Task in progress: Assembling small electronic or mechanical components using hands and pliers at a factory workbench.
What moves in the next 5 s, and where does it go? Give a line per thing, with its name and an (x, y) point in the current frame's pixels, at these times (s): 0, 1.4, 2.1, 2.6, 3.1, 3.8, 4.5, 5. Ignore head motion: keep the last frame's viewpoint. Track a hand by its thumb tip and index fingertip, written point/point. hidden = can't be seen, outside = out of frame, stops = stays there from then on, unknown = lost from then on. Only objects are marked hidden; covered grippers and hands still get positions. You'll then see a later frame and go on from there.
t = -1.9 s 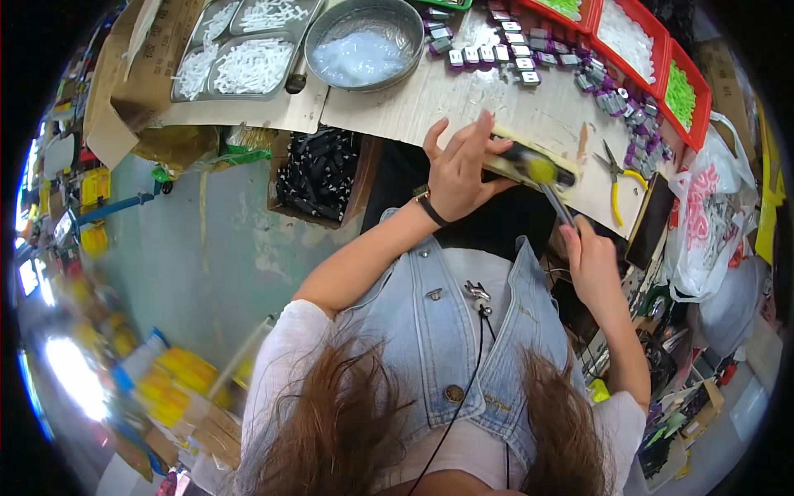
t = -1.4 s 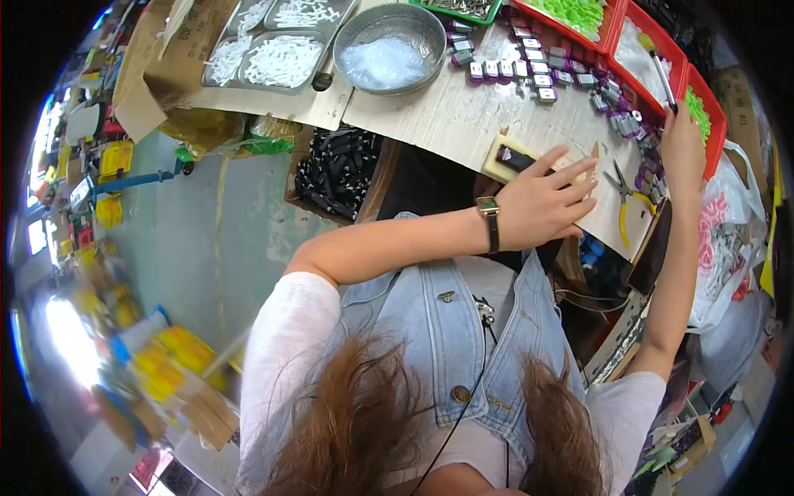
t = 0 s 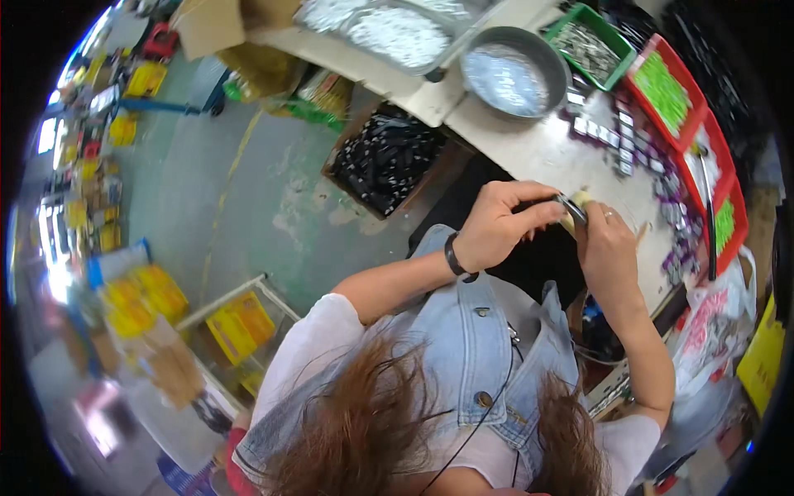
yellow-handled pliers: (579, 216) (653, 253) (658, 259) stops
small silver and purple motor: hidden hidden (667, 235) (645, 213) (618, 212) (588, 216) stops
small green plastic gear: hidden hidden hidden hidden hidden hidden (640, 184) (631, 234)
left hand: (553, 210)/(557, 210) outside (575, 232)/(595, 229) (588, 138)/(602, 128) (584, 61)/(578, 56) (589, 51)/(592, 54) (637, 194)/(632, 188) (623, 241)/(621, 232)
right hand: (577, 223)/(584, 219) (650, 245)/(666, 232) (661, 234)/(671, 228) (643, 218)/(651, 213) (615, 222)/(625, 208) (654, 156)/(663, 142) (647, 185)/(644, 169) (632, 240)/(638, 231)

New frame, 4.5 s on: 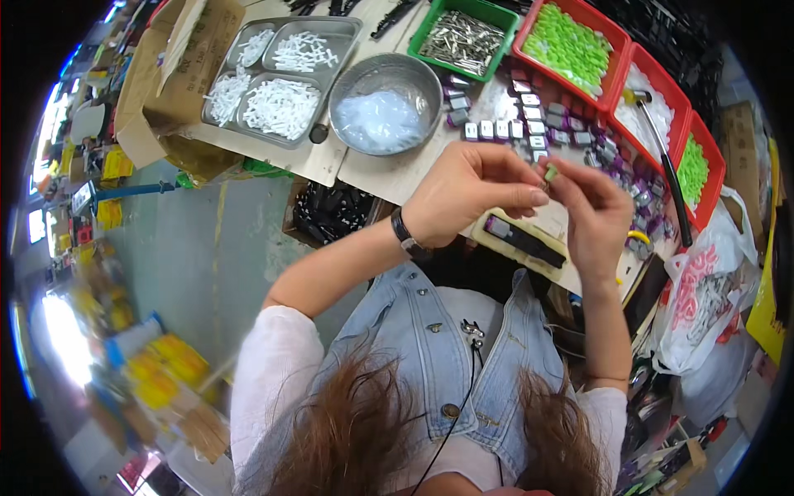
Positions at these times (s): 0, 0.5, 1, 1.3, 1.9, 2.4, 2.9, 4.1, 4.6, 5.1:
small green plastic gear: (550, 174) (552, 231) (521, 244) (520, 235) (523, 236) hidden hidden (515, 236) stops
small white plastic gear: hidden hidden hidden hidden hidden hidden hidden (540, 262) (543, 252) (513, 279)
left hand: (536, 192)/(535, 185) (539, 246)/(539, 234) (498, 258)/(501, 247) (493, 251)/(498, 246) (492, 261)/(499, 253) (493, 263)/(504, 258) (490, 261)/(499, 253) (526, 273)/(527, 265) (533, 261)/(534, 255) (508, 265)/(508, 254)
right hand: (558, 172)/(551, 153) (557, 239)/(561, 227) (530, 247)/(535, 239) (528, 239)/(533, 229) (531, 242)/(533, 233) (533, 243)/(535, 234) (646, 130)/(649, 124) (544, 270)/(550, 260) (544, 267)/(554, 253) (523, 283)/(526, 274)

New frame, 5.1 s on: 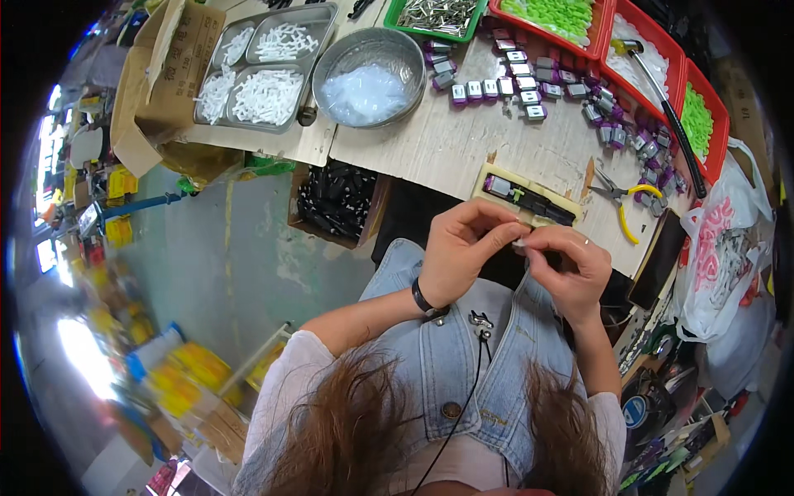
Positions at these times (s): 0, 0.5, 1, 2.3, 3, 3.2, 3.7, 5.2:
small white plastic gear: (520, 243) (530, 202) hidden hidden hidden hidden hidden hidden
white plastic shaft piece: hidden hidden hidden (526, 254) (542, 227) hidden hidden (530, 201)
left hand: (513, 228)/(512, 217) (517, 223)/(523, 215) (507, 223)/(516, 217) (500, 252)/(517, 239) (524, 251)/(538, 213) (512, 235)/(531, 196) (505, 245)/(529, 189) (380, 94)/(378, 85)
right hand: (532, 247)/(533, 236) (540, 210)/(542, 197) (713, 163)/(715, 159) (527, 266)/(535, 251) (553, 240)/(556, 228) (551, 212)/(553, 201) (544, 212)/(551, 205) (749, 249)/(752, 242)

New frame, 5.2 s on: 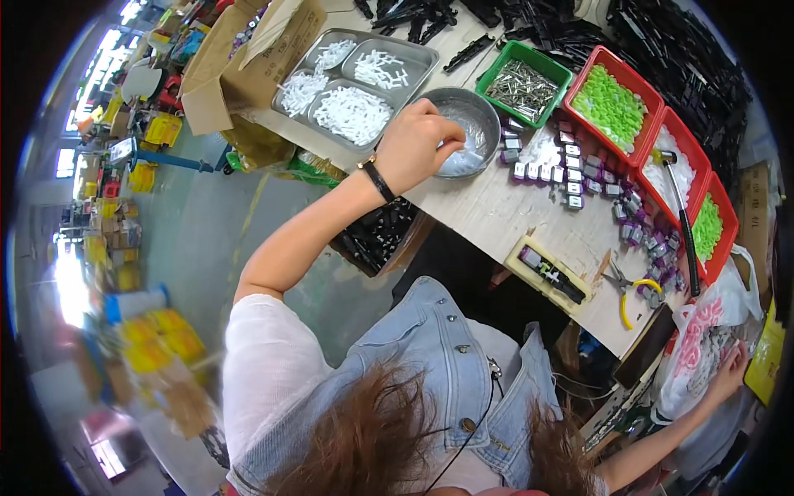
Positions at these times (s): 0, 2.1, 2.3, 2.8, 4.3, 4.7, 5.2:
small mallet with yellow tip and black handle: (684, 215) (684, 215) (684, 215) (684, 215) (684, 215) (689, 221) (614, 366)
left hand: (458, 149)/(459, 141) (539, 289)/(558, 282) (542, 290)/(561, 279) (550, 292)/(562, 282) (529, 270)/(550, 261) (527, 289)/(561, 261) (532, 265)/(564, 256)
right hand: (733, 350)/(737, 344) (566, 309)/(577, 298) (568, 309)/(581, 298) (735, 178)/(743, 172) (562, 294)/(577, 273) (683, 269)/(699, 259) (598, 366)/(600, 365)

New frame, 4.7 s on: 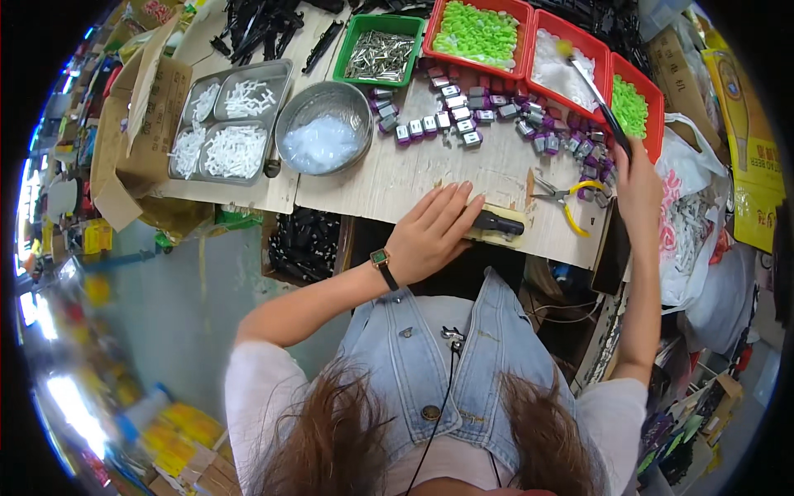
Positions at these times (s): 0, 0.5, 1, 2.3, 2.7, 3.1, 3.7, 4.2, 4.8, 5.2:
small mallet with yellow tip and black handle: (604, 107) (585, 279) (523, 262) (596, 106) stops
yellow-handled pliers: (566, 196) (566, 196) (566, 196) (535, 170) (418, 201) (368, 210) (550, 201) (569, 213) stops
black plastic housing: (486, 221) (491, 217) (481, 213) (395, 193) (371, 221) (289, 261) hidden hidden hidden hidden
black plastic housing: hidden hidden hidden hidden hidden hidden hidden (453, 178) (492, 220) (475, 216)
small silver and purple motor: hidden hidden hidden hidden hidden hidden hidden hidden (523, 182) (489, 196)
black plastic cover: (491, 221) (495, 216) (481, 211) (394, 193) (368, 222) (288, 262) hidden hidden hidden hidden
left hand: (462, 242)/(480, 201) (456, 217)/(482, 194) (460, 226)/(463, 191) (383, 178)/(410, 174) (385, 217)/(377, 198) (309, 247)/(316, 238) (320, 39)/(335, 30) (400, 178)/(433, 164) (467, 251)/(493, 218) (393, 73)/(390, 68)
right hand: (617, 155)/(631, 138) (568, 285)/(571, 283) (529, 270)/(536, 273) (524, 176)/(526, 162) (433, 206)/(431, 198) (383, 217)/(379, 199) (538, 201)/(541, 179) (492, 156)/(480, 139) (534, 186)/(534, 168) (497, 203)/(500, 184)

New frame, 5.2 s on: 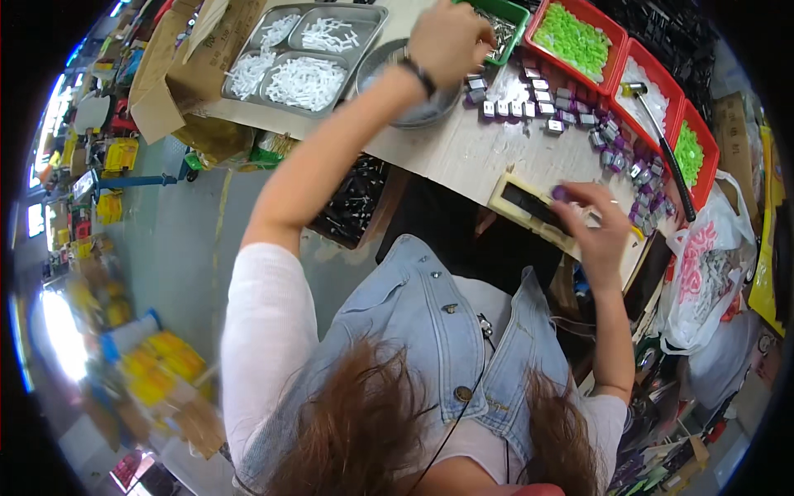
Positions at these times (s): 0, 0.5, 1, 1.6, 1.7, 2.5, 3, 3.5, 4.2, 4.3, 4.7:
small silver and purple motor: (562, 193) (515, 193) (514, 194) (516, 196) (516, 196) (518, 199) (518, 200) hidden hidden hidden hidden
small green plastic gear: hidden hidden hidden (565, 205) (567, 212) (531, 208) hidden hidden hidden hidden hidden
left hand: (491, 51)/(488, 46) (491, 47)/(489, 44) (503, 39)/(501, 38) (551, 218)/(550, 217) (554, 225)/(554, 223) (515, 224)/(522, 216) (511, 232)/(520, 227) (524, 205)/(535, 198) (562, 199)/(566, 193) (560, 201)/(563, 197) (551, 219)/(555, 214)
right hand: (561, 203)/(569, 186) (524, 193)/(529, 168) (575, 50)/(576, 40) (569, 207)/(568, 193) (571, 216)/(571, 202) (543, 214)/(547, 206) (551, 214)/(550, 202) (633, 105)/(636, 100) (615, 134)/(612, 121) (581, 181)/(578, 166) (566, 220)/(567, 205)

